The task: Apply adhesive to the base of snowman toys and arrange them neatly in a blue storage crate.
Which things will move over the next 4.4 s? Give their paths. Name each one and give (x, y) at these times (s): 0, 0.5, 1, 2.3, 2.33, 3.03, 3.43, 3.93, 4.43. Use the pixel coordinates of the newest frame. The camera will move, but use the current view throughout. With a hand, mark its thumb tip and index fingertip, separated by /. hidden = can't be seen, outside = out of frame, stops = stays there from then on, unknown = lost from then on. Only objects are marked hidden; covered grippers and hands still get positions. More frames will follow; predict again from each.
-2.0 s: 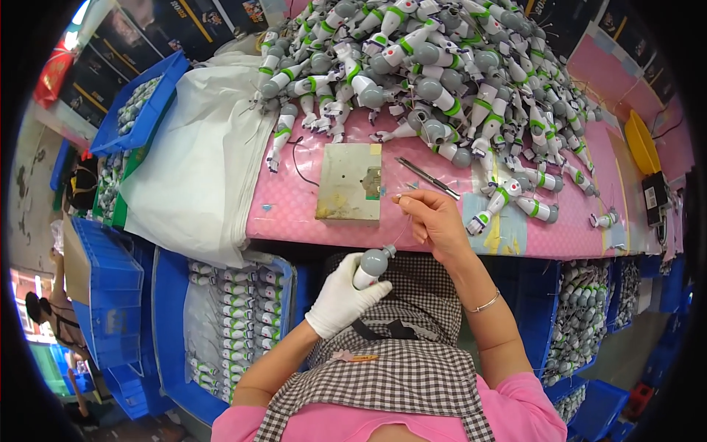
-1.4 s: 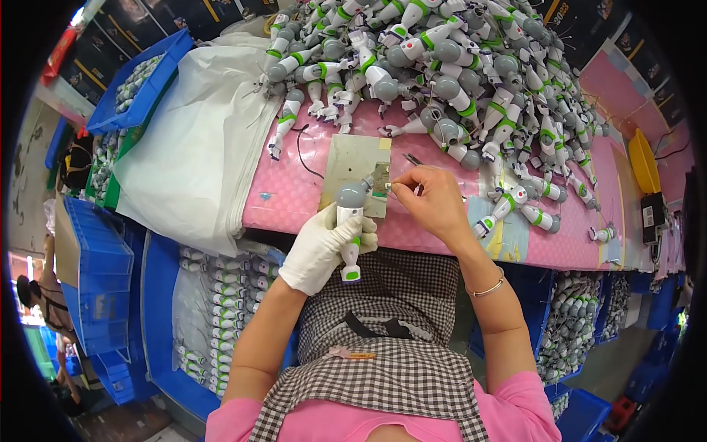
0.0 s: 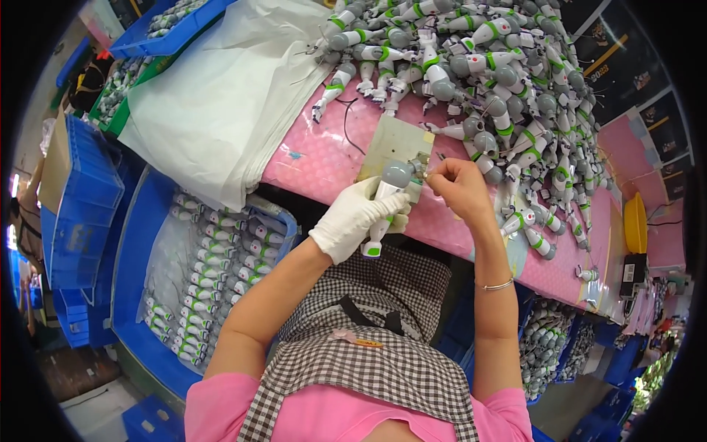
white and green toy arm with gray ball joint: (519, 221) (519, 221) (519, 221) (519, 221) (523, 215) (452, 202) (426, 198) (388, 232) (408, 222)
left hand: (404, 192)/(407, 198) (396, 179)/(408, 189) (392, 180)/(402, 186) (256, 148)/(272, 137) (287, 157)/(301, 146) (434, 178)/(437, 164) (373, 174)/(395, 162) (375, 185)/(391, 180) (388, 181)/(404, 190)
right hand: (429, 176)/(433, 182) (428, 177)/(432, 182) (424, 174)/(428, 182) (487, 234)/(513, 227) (488, 233)/(515, 227) (460, 265)/(473, 239) (409, 253)/(415, 220) (377, 266)/(371, 256) (388, 275)/(387, 256)

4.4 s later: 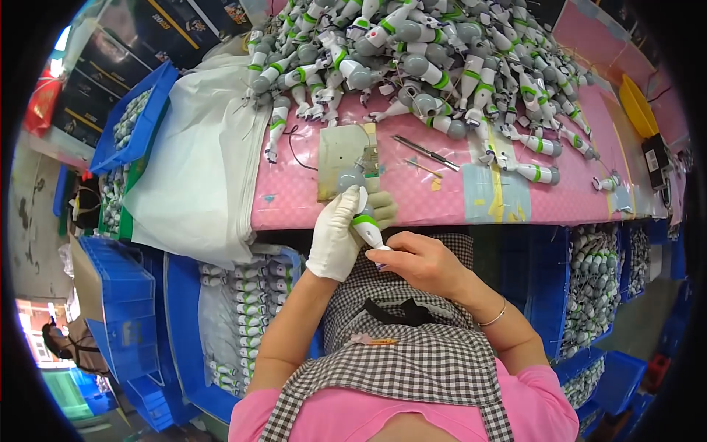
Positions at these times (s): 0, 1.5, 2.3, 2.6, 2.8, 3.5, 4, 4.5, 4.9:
white and green toy arm with gray ball joint: (363, 219) (381, 198) (409, 186) (412, 202) (401, 190) (427, 196) (416, 214) stops
thin applicator stick: (423, 169) hidden hidden hidden hidden (507, 198) (434, 201) stops
left hand: (347, 186)/(373, 185) (332, 161)/(406, 148) (381, 182)/(387, 159) (393, 195)/(386, 178) (393, 200)/(377, 180) (426, 209)/(404, 196) (417, 230)/(398, 218) (418, 230)/(403, 216) (424, 231)/(406, 218)
right hand: (387, 268)/(373, 253) (459, 218)/(457, 213) (445, 181)/(446, 177) (438, 165)/(443, 166) (576, 174)/(575, 177) (510, 206)/(504, 201) (438, 207)/(439, 200) (442, 204)/(442, 199) (443, 202)/(442, 197)

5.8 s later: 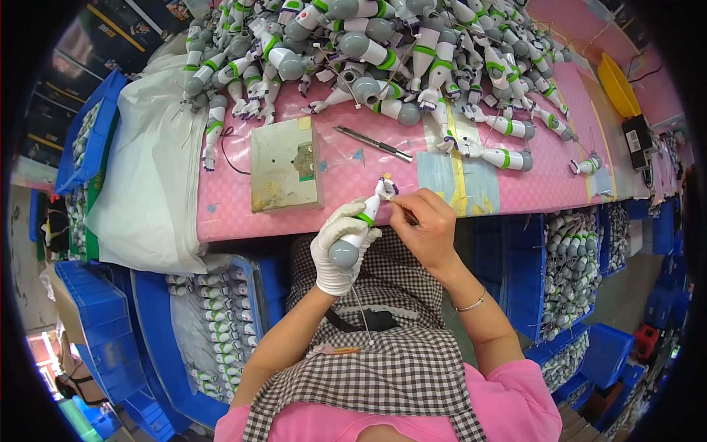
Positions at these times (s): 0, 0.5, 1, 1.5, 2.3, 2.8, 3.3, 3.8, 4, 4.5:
white and green toy arm with gray ball joint: (361, 221) (361, 220) (357, 219) (299, 246) (290, 234) (286, 224) (288, 228) (196, 346) (198, 326) hidden
white and green toy arm with gray ball joint: (273, 49) (273, 49) (273, 49) (273, 49) (273, 49) (273, 49) (273, 49) (273, 49) (277, 16) (312, 160)
thin applicator stick: (390, 200) (392, 197) (392, 194) (341, 156) stops
left hand: (377, 237)/(362, 224) (377, 238)/(362, 224) (374, 231)/(350, 215) (297, 222)/(309, 216) (305, 226)/(304, 220) (276, 195)/(300, 192) (281, 200)/(302, 203) (178, 337)/(180, 340) (183, 322)/(186, 323) (174, 298)/(173, 309)
right hand: (398, 205)/(399, 199) (397, 205)/(399, 201) (398, 194)/(399, 189) (351, 157)/(346, 154) (332, 161)/(331, 159) (332, 160)/(339, 164) (329, 150)/(336, 148) (298, 42)/(292, 19) (315, 6)/outside (368, 147)/(351, 127)

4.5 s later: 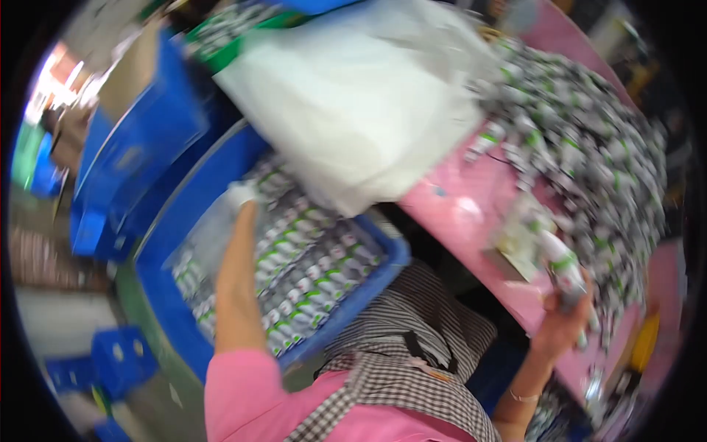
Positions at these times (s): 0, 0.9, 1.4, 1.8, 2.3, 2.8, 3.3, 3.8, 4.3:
white and green toy arm with gray ball joint: (562, 263) (521, 249) (519, 245) (537, 213) (543, 217) stops
thin applicator stick: (540, 257) (540, 257) (538, 252) (531, 254) (525, 258) (527, 257) (525, 251) stops
left hand: (217, 190)/(202, 196) (516, 218)/(516, 212) (530, 229)/(520, 211) (543, 189)/(538, 189) (549, 198)/(544, 196) stops
right hand: (588, 285)/(574, 257) (526, 309)/(516, 269) (531, 270)/(539, 258) (526, 256)/(533, 253) stops

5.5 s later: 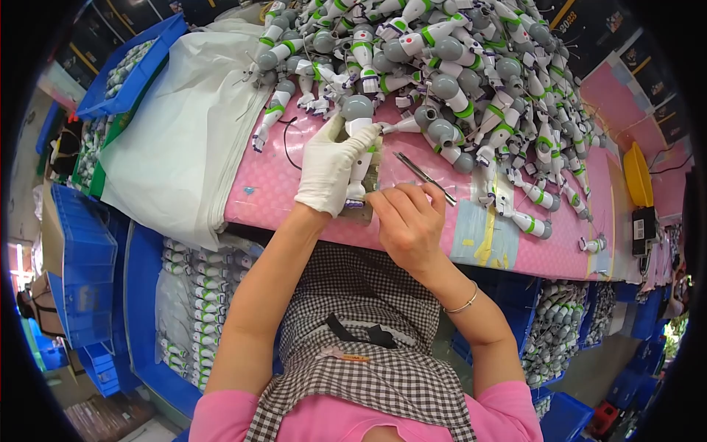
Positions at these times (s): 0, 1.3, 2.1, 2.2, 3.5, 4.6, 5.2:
white and green toy arm with gray ball joint: (360, 149) (360, 150) (359, 150) (361, 150) (338, 256) (331, 226) (185, 253)
white and green toy arm with gray ball joint: (443, 136) (443, 136) (443, 136) (443, 136) (443, 136) (443, 136) (470, 130)
left hand: (374, 126)/(369, 118) (380, 127)/(369, 117) (379, 127)/(367, 115) (379, 128)/(368, 115) (312, 216)/(368, 220) (342, 213)/(347, 213) (179, 235)/(182, 236)
right hand: (386, 207)/(377, 198) (385, 211)/(376, 200) (386, 210)/(379, 201) (386, 210)/(379, 201) (403, 162)/(387, 156) (388, 185)/(390, 185) (477, 150)/(485, 131)

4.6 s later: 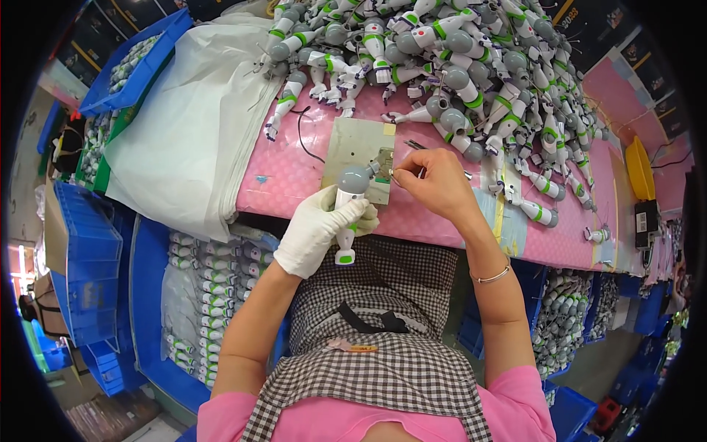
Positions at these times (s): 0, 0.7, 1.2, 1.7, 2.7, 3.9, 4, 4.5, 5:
white and green toy arm with gray ball joint: (349, 212) (196, 244) (192, 282) hidden hidden hidden hidden hidden hidden
white and green toy arm with gray ball joint: (456, 124) (480, 120) (492, 119) (483, 149) (370, 182) (364, 259) (358, 250) (357, 221) (354, 222)
left hand: (361, 198)/(364, 200) (190, 225)/(193, 226) (174, 276)/(179, 281) (168, 272)/(170, 279) (325, 158)/(349, 139) (380, 254)/(376, 245) (376, 253)/(367, 243) (355, 192)/(368, 187) (361, 197)/(368, 193)
right hand: (403, 173)/(405, 174) (487, 140)/(495, 123) (481, 124)/(485, 119) (471, 163)/(489, 137) (419, 230)/(391, 199) (416, 172)/(404, 167) (403, 172)/(395, 170) (396, 169)/(395, 185) (397, 172)/(397, 188)

